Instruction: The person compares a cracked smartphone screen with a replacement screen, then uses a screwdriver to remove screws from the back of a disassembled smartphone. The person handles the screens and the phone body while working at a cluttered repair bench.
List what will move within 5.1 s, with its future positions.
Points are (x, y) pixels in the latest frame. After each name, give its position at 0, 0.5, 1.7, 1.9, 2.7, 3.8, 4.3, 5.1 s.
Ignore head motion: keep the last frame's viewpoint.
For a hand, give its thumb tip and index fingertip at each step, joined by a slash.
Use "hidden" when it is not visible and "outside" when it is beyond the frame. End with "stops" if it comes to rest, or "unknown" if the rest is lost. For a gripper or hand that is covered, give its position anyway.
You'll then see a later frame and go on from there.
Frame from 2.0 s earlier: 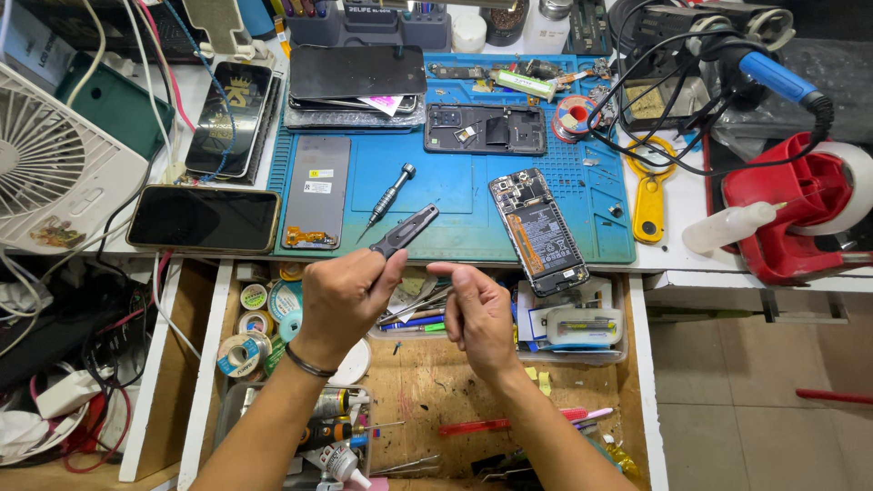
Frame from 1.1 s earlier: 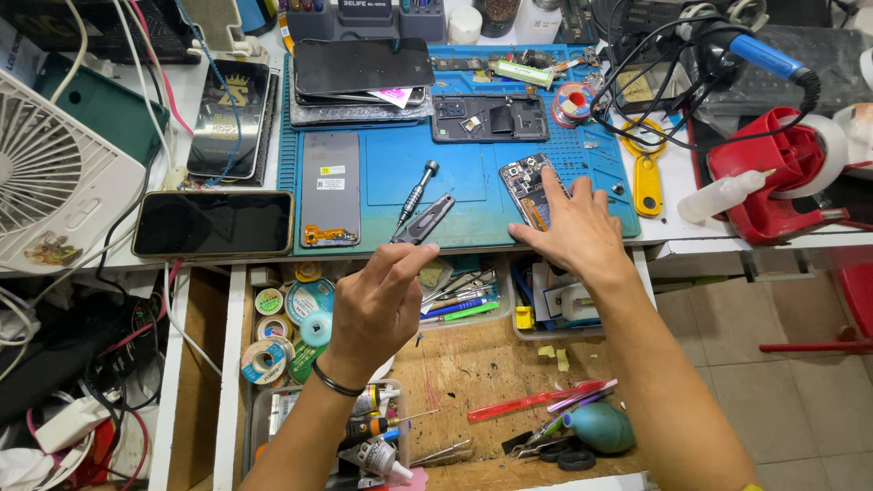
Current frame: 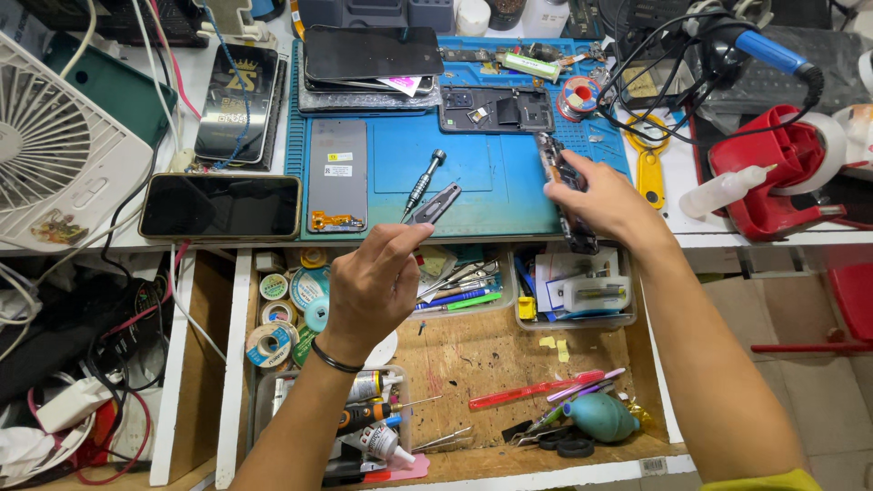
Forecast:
disassembled phone body: (565, 191) (552, 235) (526, 234) (516, 239) (603, 216) (626, 221) (655, 231) (643, 227)
orange and black rotary tool: (357, 416) (357, 416) (357, 416) (357, 416) (357, 416) (339, 390) (491, 289) (478, 283)
left hand: (404, 249)/(432, 228) (493, 284)/(473, 227) (519, 317)/(476, 222) (511, 317)/(462, 219) (441, 267)/(427, 277) (336, 414)/(352, 365) (516, 339)/(479, 241) (494, 337)/(473, 248)
right hand: (547, 185)/(564, 156) (590, 246)/(514, 209) (539, 265)/(526, 207) (520, 273)/(518, 209) (609, 237)/(570, 197) (682, 237)/(607, 189) (699, 257)/(646, 194) (685, 250)/(628, 193)

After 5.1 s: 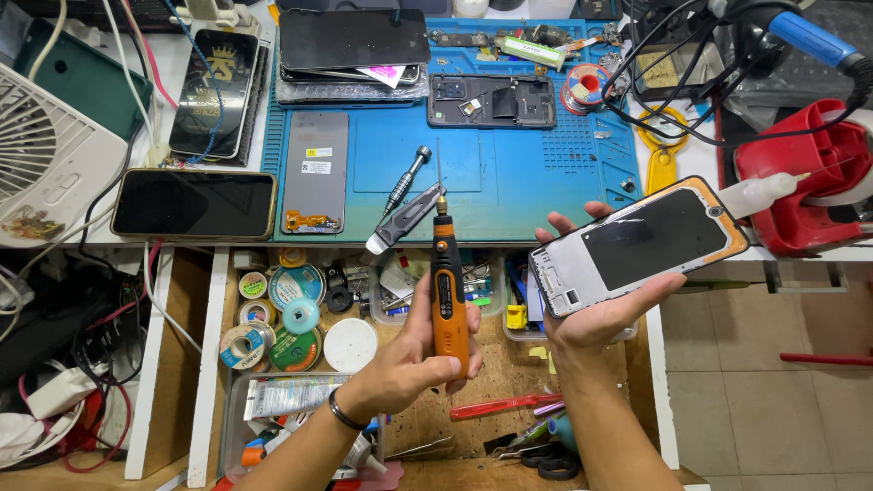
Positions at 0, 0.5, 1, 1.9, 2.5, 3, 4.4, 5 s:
disassembled phone body: (637, 245) (636, 246) (644, 245) (699, 288) (693, 296) (683, 298) (667, 303) (643, 331)
orange and black rotary tool: (447, 300) (454, 290) (442, 296) (481, 401) (476, 405) (468, 399) (460, 404) (459, 403)
left hand: (459, 362)/(447, 260) (461, 353)/(443, 249) (458, 345)/(444, 260) (512, 393)/(539, 342) (511, 388)/(537, 347) (508, 379)/(531, 341) (496, 364)/(526, 335) (494, 360)/(522, 337)
right hand: (680, 279)/(623, 206) (676, 279)/(624, 206) (685, 282)/(638, 204) (722, 345)/(684, 236) (710, 352)/(662, 242) (700, 353)/(642, 239) (683, 360)/(618, 241) (644, 396)/(596, 263)

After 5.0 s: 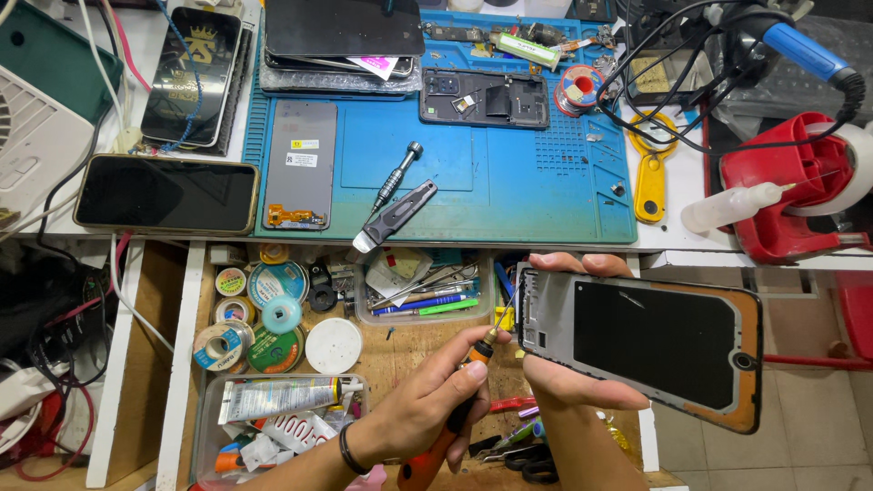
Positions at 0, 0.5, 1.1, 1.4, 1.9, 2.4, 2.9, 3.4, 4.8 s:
disassembled phone body: (638, 341) (636, 341) (652, 337) (638, 345) (633, 346) (647, 342) (631, 349) (625, 350) (604, 365)
right hand: (640, 408)/(591, 270) (637, 408)/(586, 268) (654, 401)/(602, 265) (639, 416)/(590, 272) (630, 414)/(590, 271) (644, 409)/(599, 267) (627, 421)/(585, 273) (618, 417)/(584, 271) (557, 418)/(577, 286)

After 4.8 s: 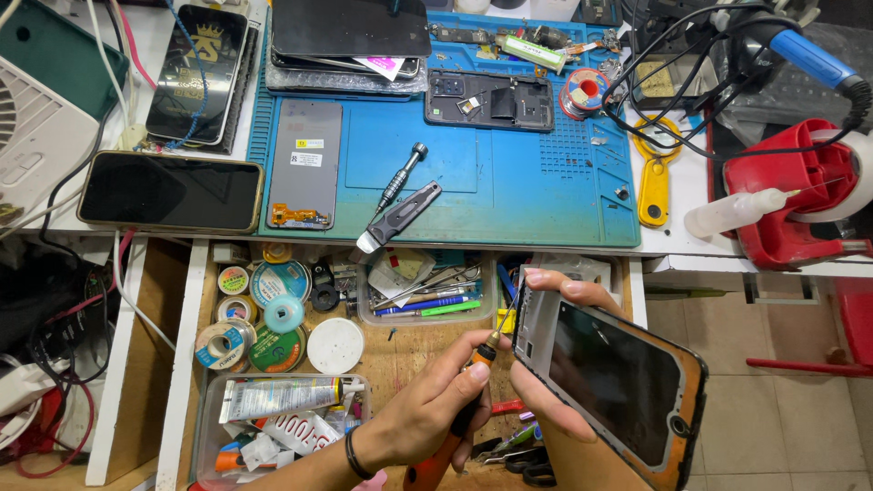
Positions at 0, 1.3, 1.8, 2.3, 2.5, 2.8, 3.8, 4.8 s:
disassembled phone body: (610, 370) (619, 373) (660, 270) (642, 266) (642, 267) (643, 265) (648, 268) (655, 271)
orange and black rotary tool: (456, 419) (456, 421) (445, 380) (446, 375) (446, 374) (449, 386) (456, 400) (447, 380)
left hand: (486, 367)/(512, 353) (489, 370)/(515, 352) (481, 370)/(494, 324) (481, 361)/(491, 326) (481, 362)/(492, 330) (487, 376)/(499, 348) (498, 397)/(508, 375) (484, 366)/(499, 346)
right hand: (563, 422)/(583, 290) (595, 447)/(586, 304) (710, 313)/(631, 231) (696, 303)/(622, 222) (696, 304)/(624, 223) (698, 304)/(618, 224) (697, 309)/(625, 226) (699, 320)/(638, 227)

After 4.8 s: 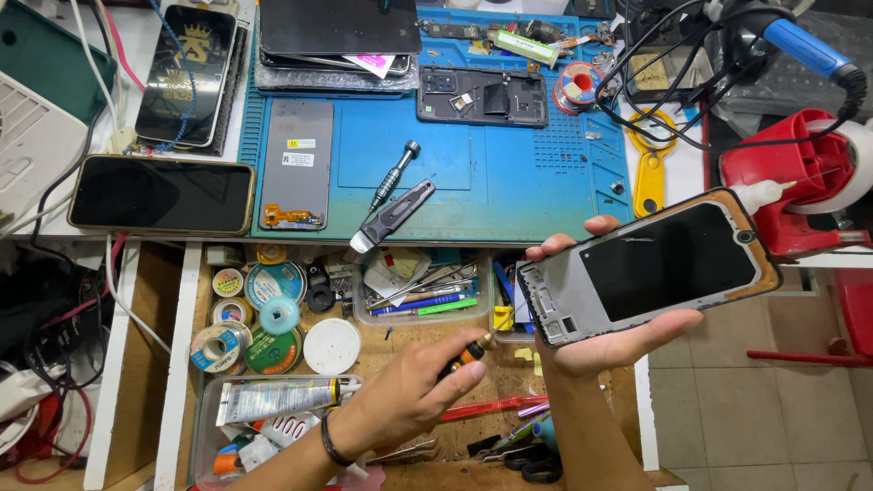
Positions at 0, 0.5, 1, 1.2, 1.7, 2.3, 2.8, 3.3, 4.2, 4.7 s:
disassembled phone body: (648, 267) (643, 269) (642, 268) (644, 268) (594, 257) (572, 261) (599, 256) (621, 259) (654, 265) (646, 265)
orange and black rotary tool: (442, 379) (442, 381) (443, 392) (440, 387) (440, 393) (438, 395) (422, 390) (412, 365) (434, 326) (429, 301)
left hand: (479, 365)/(495, 345) (483, 367)/(501, 346) (486, 383)/(500, 361) (479, 378)/(499, 362) (469, 381)/(496, 318) (463, 385)/(495, 315) (459, 379)/(468, 331) (417, 323)/(439, 282) (435, 338)/(453, 277) (437, 367)/(411, 242)
right hand: (693, 316)/(631, 223) (687, 318)/(637, 220) (684, 315)/(631, 221) (690, 313)/(634, 220) (653, 275)/(572, 217) (630, 284)/(522, 235) (655, 278)/(577, 218) (673, 285)/(620, 211) (698, 308)/(625, 226) (689, 309)/(604, 225)

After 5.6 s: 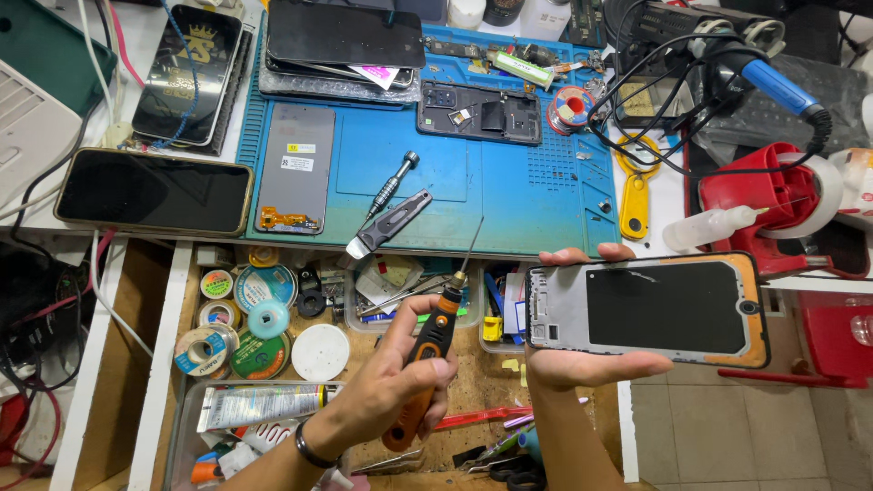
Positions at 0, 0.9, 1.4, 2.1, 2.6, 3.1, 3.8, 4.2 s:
disassembled phone body: (647, 308) (644, 294) (647, 300) (637, 338) (619, 354) (617, 355) (616, 353) (645, 354)
orange and black rotary tool: (426, 366) (426, 337) (405, 366) (442, 421) stops
left hand: (447, 369)/(453, 313) (437, 398)/(413, 260) (414, 325)/(452, 295) (477, 379)/(506, 364) stops
right hand: (665, 361)/(613, 255) (670, 346)/(617, 249) (672, 351)/(616, 249) (636, 395)/(600, 269) (605, 419)/(581, 285) (618, 410)/(592, 278) (627, 405)/(597, 275) (643, 406)/(610, 275)

